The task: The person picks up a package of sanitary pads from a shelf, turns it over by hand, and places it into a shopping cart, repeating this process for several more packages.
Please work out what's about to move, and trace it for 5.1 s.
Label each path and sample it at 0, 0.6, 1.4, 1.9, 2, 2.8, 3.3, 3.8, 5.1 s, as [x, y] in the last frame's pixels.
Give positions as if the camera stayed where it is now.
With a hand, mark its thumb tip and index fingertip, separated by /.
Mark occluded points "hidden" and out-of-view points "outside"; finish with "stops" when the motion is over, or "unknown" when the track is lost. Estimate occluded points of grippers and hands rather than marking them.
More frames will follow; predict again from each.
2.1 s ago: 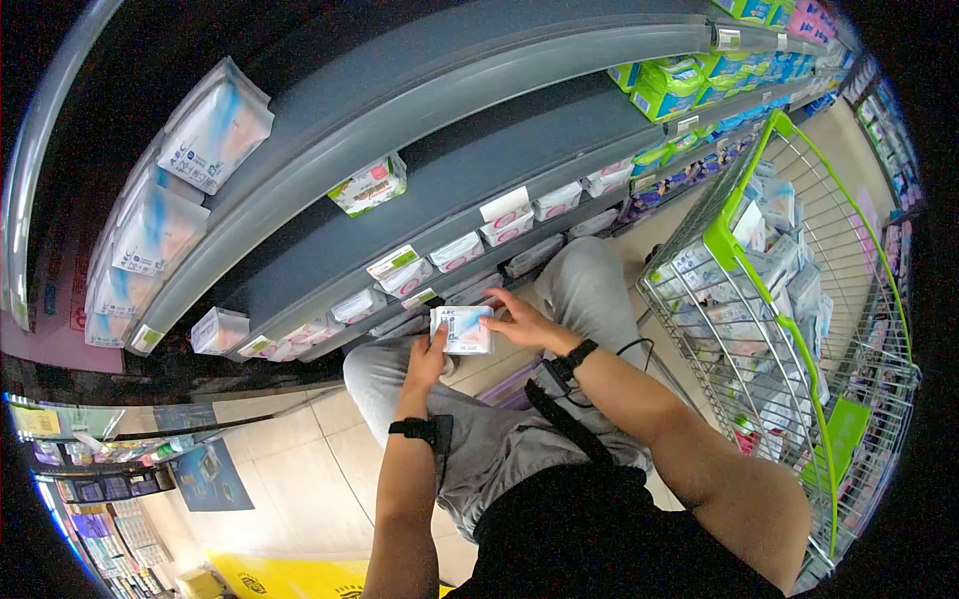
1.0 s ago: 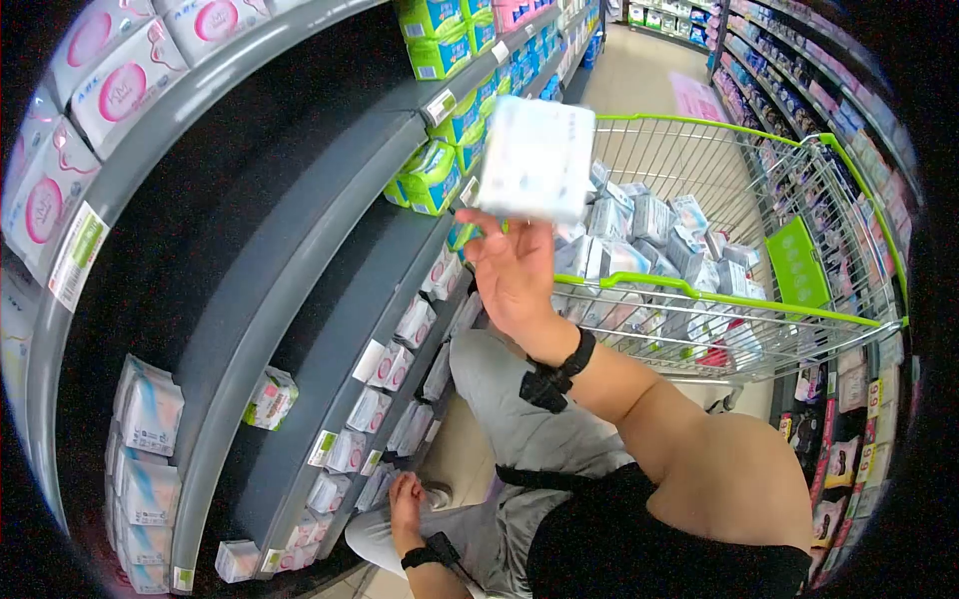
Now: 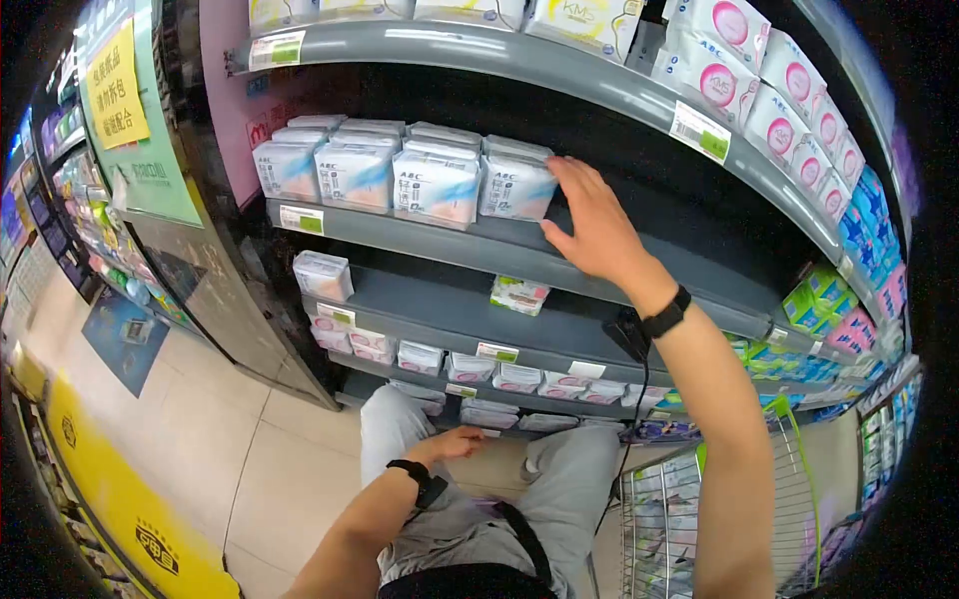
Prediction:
white and blue sanitary pad pack: [518, 186] [534, 194] [505, 442] [490, 446] [489, 446] [490, 420] stops
left hand: [486, 446]/[486, 449] [487, 450]/[485, 448] [494, 409]/[504, 413] [487, 414]/[499, 424] [486, 414]/[496, 424] [481, 394]/[496, 410] [485, 387]/[505, 401] [474, 383]/[495, 395] [478, 390]/[495, 399]
right hand: [554, 217]/[555, 168] [570, 218]/[590, 208] [526, 444]/[527, 432] [524, 433]/[509, 436] [521, 433]/[504, 438] [530, 418]/[517, 415] [538, 411]/[521, 411] stops

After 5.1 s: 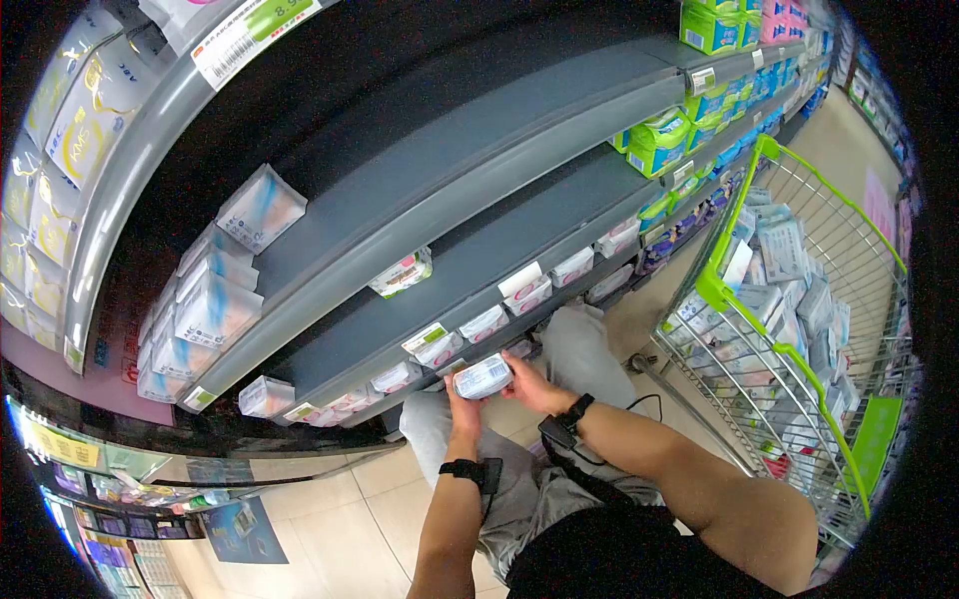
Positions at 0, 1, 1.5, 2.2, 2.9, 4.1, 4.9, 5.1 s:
left hand: [445, 376]/[469, 367] [458, 386]/[459, 382] [470, 382]/[482, 379] [463, 387]/[486, 388] [469, 388]/[478, 391] [457, 383]/[478, 391] [465, 387]/[481, 397] [459, 387]/[479, 403]
right hand: [506, 350]/[495, 368] [500, 375]/[500, 365] [514, 370]/[514, 355] [513, 366]/[511, 354] [507, 375]/[509, 367] [505, 381]/[498, 356] [509, 408]/[493, 370] [508, 394]/[497, 365]

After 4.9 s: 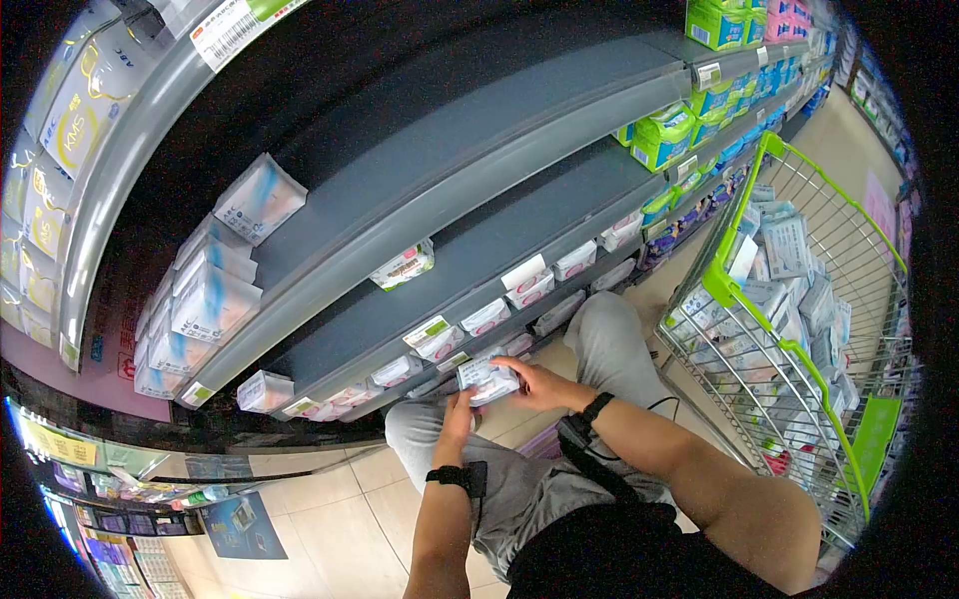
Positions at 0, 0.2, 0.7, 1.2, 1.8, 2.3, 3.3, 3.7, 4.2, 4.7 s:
white and blue sanitary pad pack: [489, 379] [491, 383] [497, 379] [487, 387] [510, 380] [822, 239] hidden hidden hidden hidden
white and blue sanitary pad pack: [261, 199] [261, 199] [261, 199] [261, 199] [261, 199] [261, 199] [261, 199] [264, 198] [268, 180] [512, 390]
left hand: [467, 381]/[482, 391] [461, 381]/[480, 397] [483, 386]/[482, 386] [461, 382]/[464, 379] [463, 381]/[487, 395] [471, 377]/[499, 387] [467, 382]/[490, 399] [467, 378]/[481, 405] [467, 383]/[482, 406] [480, 392]/[489, 377]
right hand: [511, 402]/[496, 364] [510, 389]/[500, 359] [511, 369]/[512, 374] [510, 405]/[493, 363] [514, 400]/[506, 369] [829, 286]/[813, 210] [319, 237]/[328, 221] [264, 204]/[246, 165] [257, 222]/[226, 196] [511, 379]/[508, 367]

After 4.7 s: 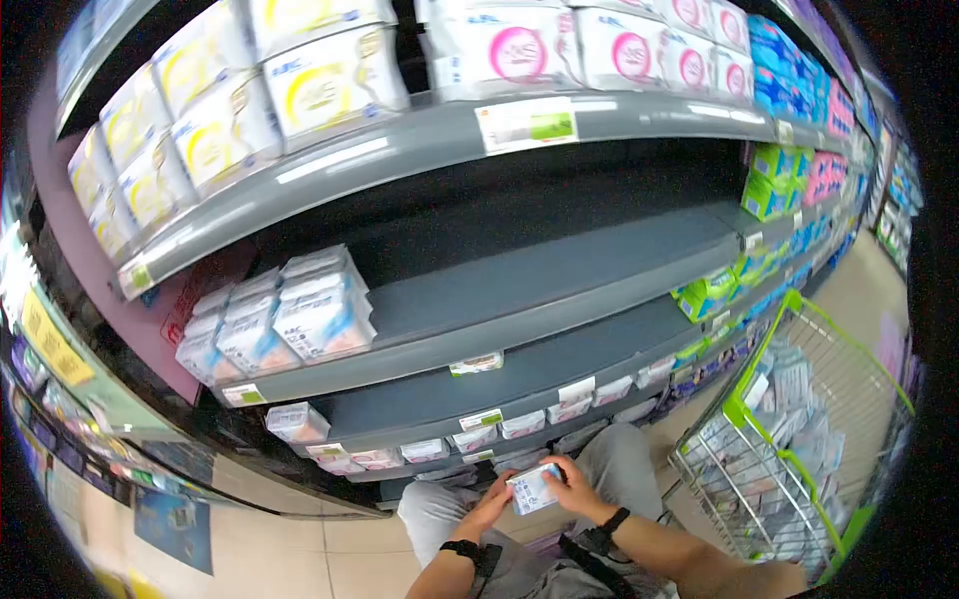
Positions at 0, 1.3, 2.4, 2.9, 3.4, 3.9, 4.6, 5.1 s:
white and blue sanitary pad pack: [535, 488] [521, 478] [520, 481] [517, 478] [517, 477] [519, 479] [520, 481] [532, 475]

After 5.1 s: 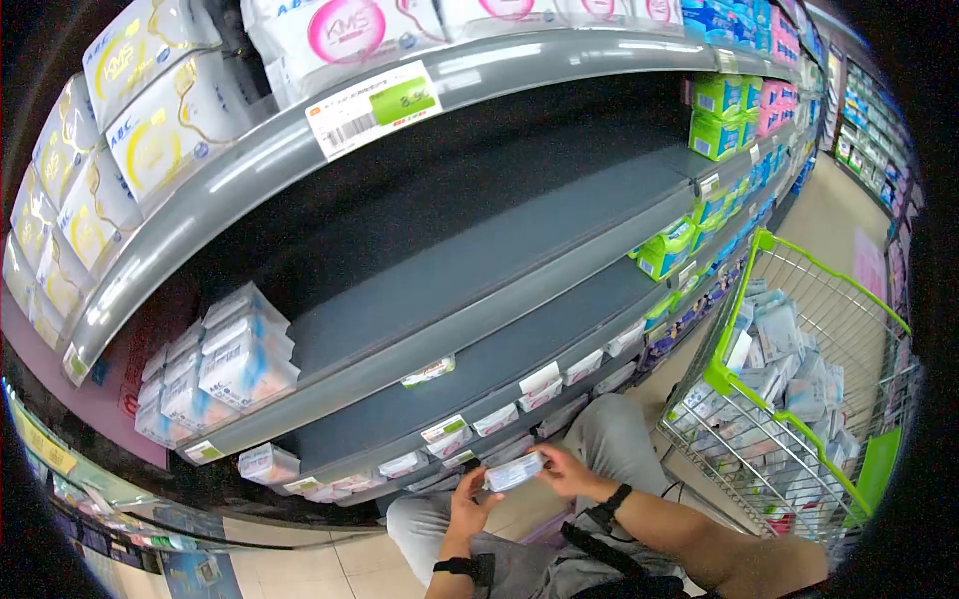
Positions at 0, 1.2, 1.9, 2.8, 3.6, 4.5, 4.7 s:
white and blue sanitary pad pack: [247, 365] [247, 365] [249, 366] [525, 484] [499, 486] stops
left hand: [502, 494]/[483, 471] [503, 494]/[492, 501] [491, 495]/[484, 503] [527, 504]/[514, 469] [498, 495]/[477, 476] [487, 493]/[481, 488] [501, 496]/[497, 488]
right hand: [535, 476]/[530, 453] [761, 339]/[741, 364] [251, 402]/[232, 374] [531, 464]/[527, 459] [515, 486]/[511, 465] [520, 487]/[518, 471] [521, 491]/[522, 481]

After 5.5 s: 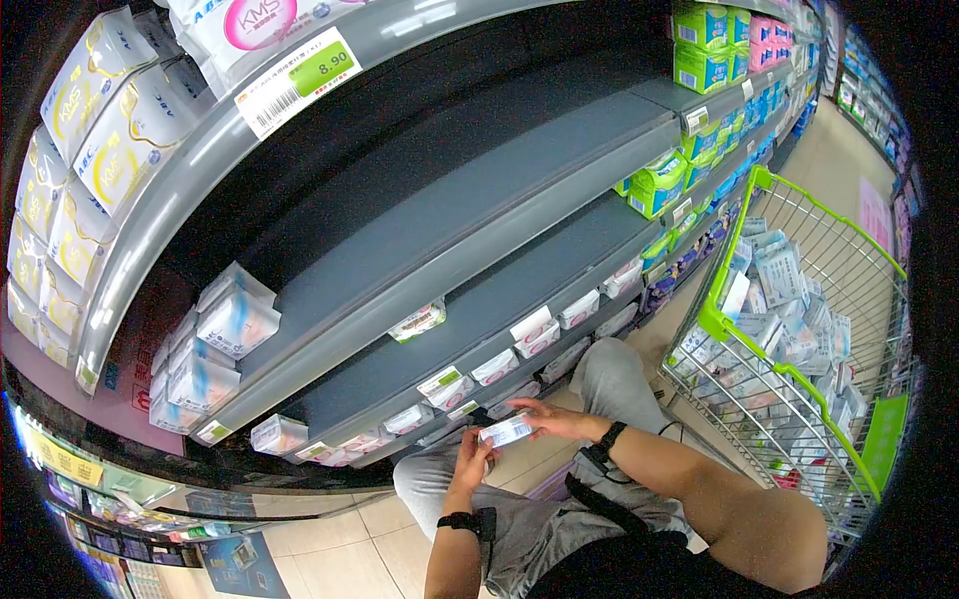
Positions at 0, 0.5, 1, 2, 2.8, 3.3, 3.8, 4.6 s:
white and blue sanitary pad pack: [506, 430] [507, 431] [515, 442] [800, 285] hidden hidden hidden hidden
white and blue sanitary pad pack: [238, 322] [238, 322] [238, 322] [238, 322] [240, 322] [241, 281] [515, 426] [502, 423]
left hand: [493, 441]/[484, 431] [502, 444]/[481, 416] [488, 440]/[511, 450] [513, 447]/[518, 450] [500, 446]/[505, 439] [501, 442]/[506, 437] [511, 453]/[495, 425] [492, 422]/[485, 420]
right hand: [522, 421]/[512, 413] [521, 425]/[517, 410] [532, 452]/[519, 424] [738, 312]/[709, 361] [248, 347]/[212, 300] [242, 304]/[241, 285] [516, 418]/[501, 416] [514, 425]/[508, 418]

